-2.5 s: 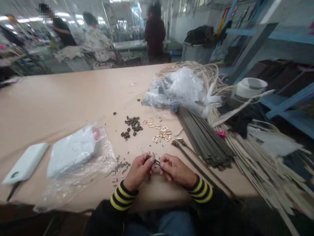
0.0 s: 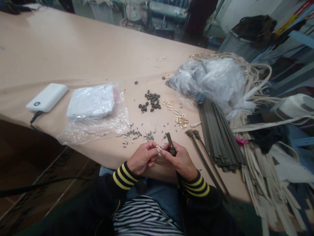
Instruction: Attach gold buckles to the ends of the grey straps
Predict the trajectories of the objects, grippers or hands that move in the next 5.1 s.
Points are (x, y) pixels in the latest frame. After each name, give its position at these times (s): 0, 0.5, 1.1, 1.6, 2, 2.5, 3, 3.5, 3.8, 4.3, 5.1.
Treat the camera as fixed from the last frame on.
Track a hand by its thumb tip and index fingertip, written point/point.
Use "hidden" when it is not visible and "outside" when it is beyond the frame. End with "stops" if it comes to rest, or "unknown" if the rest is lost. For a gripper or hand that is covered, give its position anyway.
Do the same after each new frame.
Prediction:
grey strap: (177, 174) (177, 174) (170, 153) (168, 161) (161, 157) (160, 154) (160, 156) (164, 161) (165, 163) (165, 162) (167, 165)
gold buckle: (159, 150) (160, 150) (162, 152) (163, 157) (167, 162) (167, 161) (166, 159) (169, 162) (167, 163) (163, 162) (160, 163)
left hand: (164, 149)/(158, 151) (162, 149)/(160, 151) (161, 152)/(159, 155) (162, 156)/(159, 158) (168, 161)/(166, 163) (163, 152)/(161, 156) (163, 160)/(163, 162) (162, 161)/(171, 162) (165, 166)/(164, 166) (163, 161)/(159, 161) (162, 166)/(160, 161)
right hand: (162, 151)/(164, 152) (162, 149)/(165, 151) (171, 154)/(171, 160) (169, 161)/(168, 167) (167, 162)/(165, 160) (167, 162)/(165, 161) (164, 159)/(168, 158) (166, 162)/(165, 165) (164, 164)/(163, 165) (162, 162)/(161, 164) (161, 170)/(159, 166)

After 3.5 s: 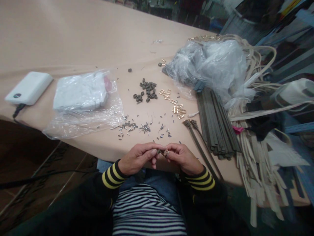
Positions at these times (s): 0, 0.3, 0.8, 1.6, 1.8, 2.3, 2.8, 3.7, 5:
grey strap: (161, 152) (162, 154) (162, 152) (164, 156) (163, 155) (159, 155) (155, 141) (162, 127) (181, 132)
gold buckle: (165, 153) (163, 154) (159, 152) (157, 154) (156, 153) (153, 155) (149, 141) (141, 130) (144, 136)
left hand: (159, 152)/(167, 152) (161, 157)/(160, 157) (159, 152)/(156, 152) (159, 157)/(157, 152) (160, 156)/(155, 151) (154, 152)/(150, 149) (154, 142)/(151, 145) (144, 128)/(141, 136) (144, 132)/(144, 141)
right hand: (163, 153)/(162, 155) (160, 154)/(160, 156) (159, 153)/(158, 155) (158, 161)/(156, 157) (158, 158)/(160, 155) (159, 158)/(162, 162) (157, 144)/(156, 147) (149, 111)/(146, 110) (149, 137)/(150, 135)

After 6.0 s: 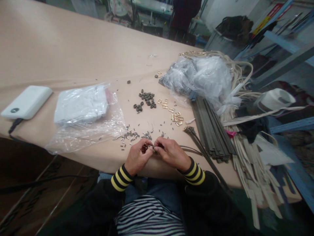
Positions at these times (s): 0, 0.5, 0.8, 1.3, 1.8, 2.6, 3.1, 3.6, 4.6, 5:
grey strap: (187, 149) (170, 149) (158, 151) (156, 153) (154, 152) (157, 148) (160, 151) (198, 153) stops
gold buckle: (147, 147) (145, 145) (145, 148) (146, 151) (146, 150) (149, 150) (150, 152) (178, 130) stops
grey strap: hidden hidden hidden hidden hidden hidden hidden hidden (173, 158) (176, 166)
left hand: (152, 148)/(153, 148) (150, 145)/(150, 145) (151, 147)/(152, 150) (152, 151)/(152, 152) (151, 148)/(151, 151) (156, 151)/(160, 147) (154, 154)/(159, 152) (163, 139)/(167, 133) (138, 128)/(137, 132) (134, 128)/(130, 125)
right hand: (156, 149)/(154, 151) (163, 152)/(167, 154) (158, 154)/(161, 160) (157, 154)/(160, 160) (154, 152)/(159, 158) (160, 152)/(162, 155) (163, 154)/(164, 158) (201, 131)/(198, 132) (174, 159)/(174, 162) (176, 166)/(177, 168)

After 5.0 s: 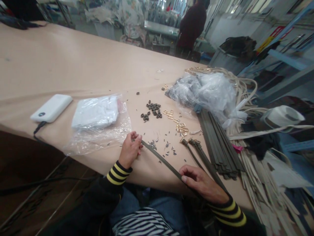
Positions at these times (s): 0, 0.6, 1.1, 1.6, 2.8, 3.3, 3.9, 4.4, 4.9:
grey strap: (181, 177) (179, 185) (178, 184) (185, 170) (177, 185) (176, 181) (180, 182) (177, 177) (176, 172)
small dark keeper loop: hidden hidden hidden hidden hidden hidden hidden (144, 116) (150, 111)
left hand: (142, 136)/(137, 133) (160, 152)/(158, 155) (160, 151)/(158, 155) (151, 142)/(149, 146) (159, 153)/(155, 160) (159, 162)/(162, 158) (151, 149)/(151, 148) (163, 151)/(163, 154) (148, 119)/(150, 120)
right hand: (181, 177)/(181, 179) (163, 165)/(164, 166) (161, 163)/(161, 163) (183, 162)/(176, 158) (161, 166)/(162, 167) (161, 162)/(162, 162) (167, 159)/(168, 159) (164, 157)/(165, 161) (164, 152)/(166, 157)

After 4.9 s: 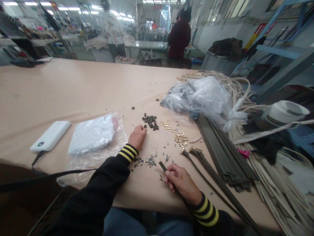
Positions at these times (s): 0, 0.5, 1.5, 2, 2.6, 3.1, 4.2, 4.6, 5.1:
grey strap: (179, 193) (169, 170) (171, 170) (182, 168) (194, 188) (191, 206) (187, 209) (175, 183) (173, 184)
gold buckle: hidden hidden hidden hidden (175, 144) (169, 172) (165, 182) (165, 187) (165, 190)
small dark keeper loop: (145, 127) (159, 161) (172, 169) (184, 164) (186, 164) (183, 173) (176, 179) (175, 184) (173, 185)
left hand: (145, 134)/(147, 135) (160, 159)/(155, 160) (172, 166)/(168, 172) (180, 137)/(180, 138) (177, 143)/(173, 144) (170, 169)/(167, 170) (163, 180)/(163, 180) (167, 185)/(164, 185) (168, 185)/(166, 186)
right hand: (163, 170)/(167, 175) (166, 170)/(169, 174) (171, 171)/(172, 174) (180, 166)/(179, 170) (182, 165)/(182, 169) (170, 172)/(172, 178) (165, 180)/(167, 188) (164, 186)/(167, 195) (164, 188)/(165, 190)

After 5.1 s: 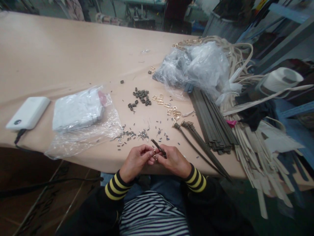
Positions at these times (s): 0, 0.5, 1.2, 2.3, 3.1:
grey strap: (162, 151) (159, 152) (162, 158) (153, 156) (151, 154)
left hand: (158, 152)/(156, 153) (157, 152)/(156, 155) (154, 150)/(151, 154) (158, 159)/(157, 159) (157, 156)/(152, 157)
right hand: (155, 155)/(156, 157) (155, 155)/(155, 158) (162, 155)/(164, 165) (160, 159)/(158, 159) (156, 159)/(156, 161)

